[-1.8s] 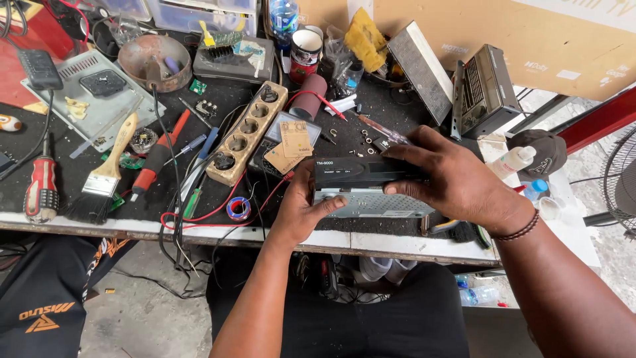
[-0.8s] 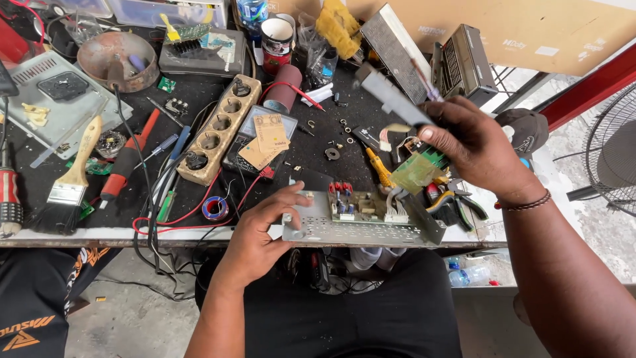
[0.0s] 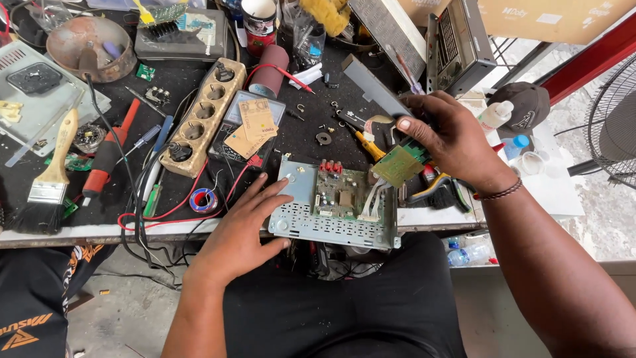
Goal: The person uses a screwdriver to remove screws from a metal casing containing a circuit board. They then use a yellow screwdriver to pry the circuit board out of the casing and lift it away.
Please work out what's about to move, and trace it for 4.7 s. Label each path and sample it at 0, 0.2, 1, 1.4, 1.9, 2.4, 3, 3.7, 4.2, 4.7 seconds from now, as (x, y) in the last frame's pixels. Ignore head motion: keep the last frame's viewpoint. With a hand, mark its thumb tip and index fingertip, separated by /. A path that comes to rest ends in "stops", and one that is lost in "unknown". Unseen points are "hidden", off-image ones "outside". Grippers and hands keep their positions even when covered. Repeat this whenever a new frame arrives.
black front panel with green boards: (392, 107) (387, 109) (358, 126) stops
clear-handled screwdriver: (408, 75) (404, 78) (399, 64) (429, 133) (426, 145) stops
left hand: (283, 247)/(290, 204) (303, 254)/(293, 202) (372, 224)/(362, 201) (370, 222)/(361, 204) (366, 223)/(360, 204) (356, 223)/(361, 199) (350, 227)/(355, 181) (352, 226)/(355, 181) (353, 224)/(354, 182) (349, 225)/(351, 186)
right hand: (397, 120)/(403, 104) (394, 120)/(397, 105) (391, 94)/(380, 83) (440, 153)/(434, 119) (427, 160)/(431, 132) (384, 221)/(375, 208) (376, 224)/(363, 203) (366, 225)/(362, 210) (364, 224)/(362, 218) (365, 217)/(362, 218)

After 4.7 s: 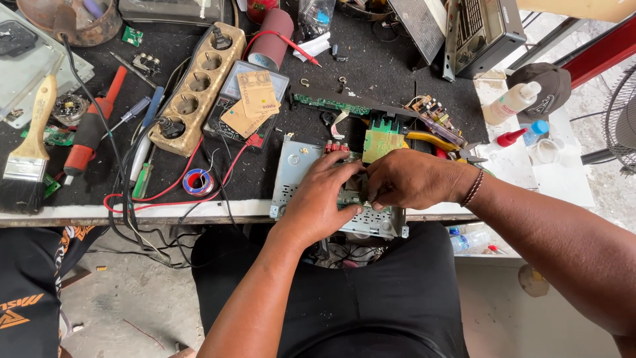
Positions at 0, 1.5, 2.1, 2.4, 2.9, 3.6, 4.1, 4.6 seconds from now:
clear-handled screwdriver: (443, 131) (443, 131) (443, 131) (444, 129) (472, 193) (386, 233) (383, 231) (384, 227)
left hand: (355, 212)/(358, 171) (379, 208)/(370, 199) (377, 198)/(369, 188) (377, 199)/(368, 190) (367, 197)/(368, 192) (373, 204)/(368, 191) stops
right hand: (372, 205)/(369, 205) (495, 166)/(499, 154) (462, 166)/(464, 153) (446, 144)/(453, 129) (472, 213)/(467, 206) (390, 248)/(380, 257) (388, 247)/(376, 252) (389, 243)/(375, 249)

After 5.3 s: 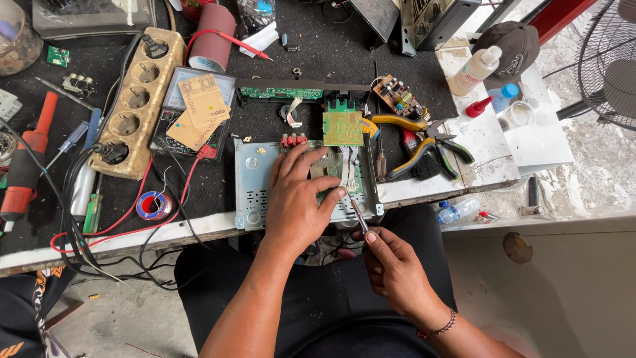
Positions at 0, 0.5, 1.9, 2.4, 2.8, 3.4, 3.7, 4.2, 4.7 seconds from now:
clear-handled screwdriver: (359, 216) (358, 220) (411, 214) (354, 174) (351, 172) (366, 164) (388, 233) (363, 218) (362, 218)
right hand: (370, 233)/(354, 241) (365, 237)/(357, 248) (388, 225)/(397, 231) (358, 198)/(352, 178) (353, 192)/(351, 172) (363, 185)/(359, 168) (399, 252)/(379, 247) (369, 236)/(365, 236) (365, 237)/(367, 228)

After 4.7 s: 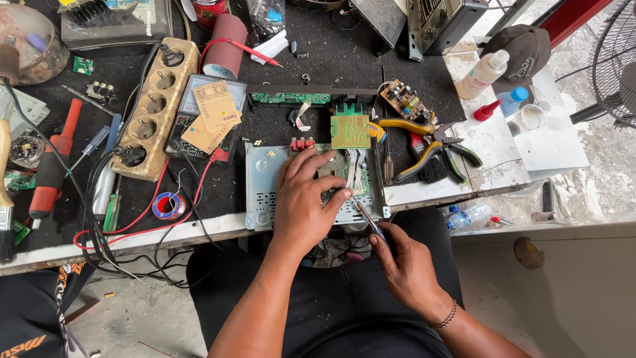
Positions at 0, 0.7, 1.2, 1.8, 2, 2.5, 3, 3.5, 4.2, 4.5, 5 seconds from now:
clear-handled screwdriver: (370, 220) (376, 228) (376, 218) (378, 217) (377, 214) (381, 219) (379, 215) (376, 217) (361, 195) (347, 190) (344, 186)
left hand: (350, 191)/(346, 188) (350, 189)/(347, 186) (351, 191)/(345, 188) (351, 192)/(347, 187) (350, 192)/(346, 188) (351, 191)/(347, 187) (351, 191)/(348, 187) (351, 192)/(348, 187) (320, 199)/(331, 175) (319, 199)/(329, 165) (320, 199)/(331, 165)
right hand: (373, 239)/(374, 230) (377, 242)/(374, 238) (380, 235)/(372, 235) (382, 232)/(374, 225) (382, 231)/(374, 221) (385, 234)/(377, 223) (385, 231)/(377, 223) (381, 229)/(381, 244) (357, 205)/(352, 185) (358, 201)/(344, 180) (356, 193)/(354, 193)

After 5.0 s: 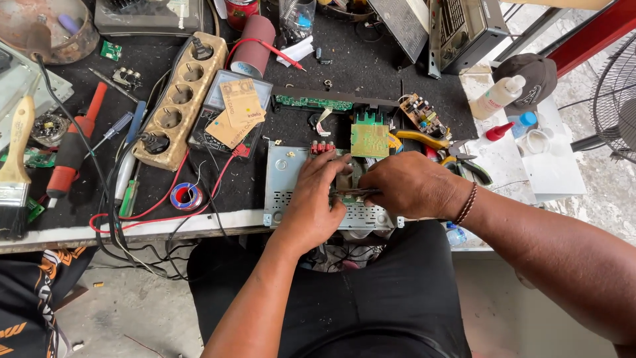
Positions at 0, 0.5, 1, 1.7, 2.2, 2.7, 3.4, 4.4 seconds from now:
clear-handled screwdriver: (359, 192) (362, 193) (370, 191) (381, 188) (384, 190) (397, 186) (400, 129) (425, 185)
left hand: (335, 202)/(349, 170) (359, 214)/(350, 172) (360, 213)/(344, 173) (367, 208)/(356, 187) (365, 202)/(364, 195) (364, 201)/(360, 197) (368, 196)/(358, 173) (325, 177)/(338, 157)
right hand: (370, 199)/(368, 200) (372, 199)/(377, 199) (378, 197)/(379, 198) (384, 204)/(377, 178) (381, 200)/(384, 193) (374, 196)/(375, 190) (380, 151)/(386, 143) (402, 208)/(409, 189)

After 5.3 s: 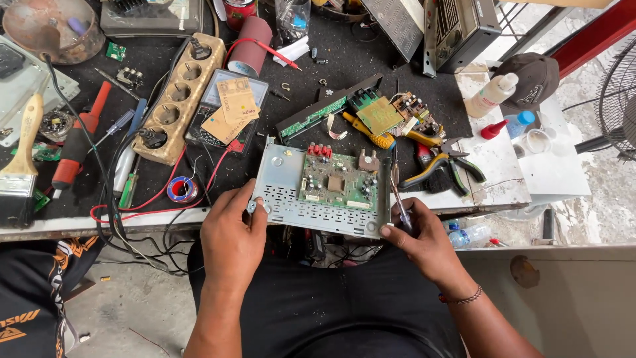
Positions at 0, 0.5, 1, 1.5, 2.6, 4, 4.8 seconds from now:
metal casing with circuit board: (322, 188) (321, 193) (322, 195) (321, 196) (320, 196) (303, 212) (306, 216)
clear-handled screwdriver: (401, 209) (390, 236) (391, 234) (391, 235) (391, 235) (418, 236) (419, 239)
left hand: (258, 202)/(255, 184) (265, 196)/(252, 175) (311, 214)/(304, 163) (316, 210)/(308, 175) (306, 228)/(294, 227) (299, 250)/(290, 254) (302, 255)/(291, 251)
right hand: (382, 227)/(391, 218) (366, 254)/(382, 254) (368, 253)/(383, 254) (367, 253)/(383, 253) (371, 252)/(381, 237) (392, 246)/(390, 228) (389, 252)/(392, 236)

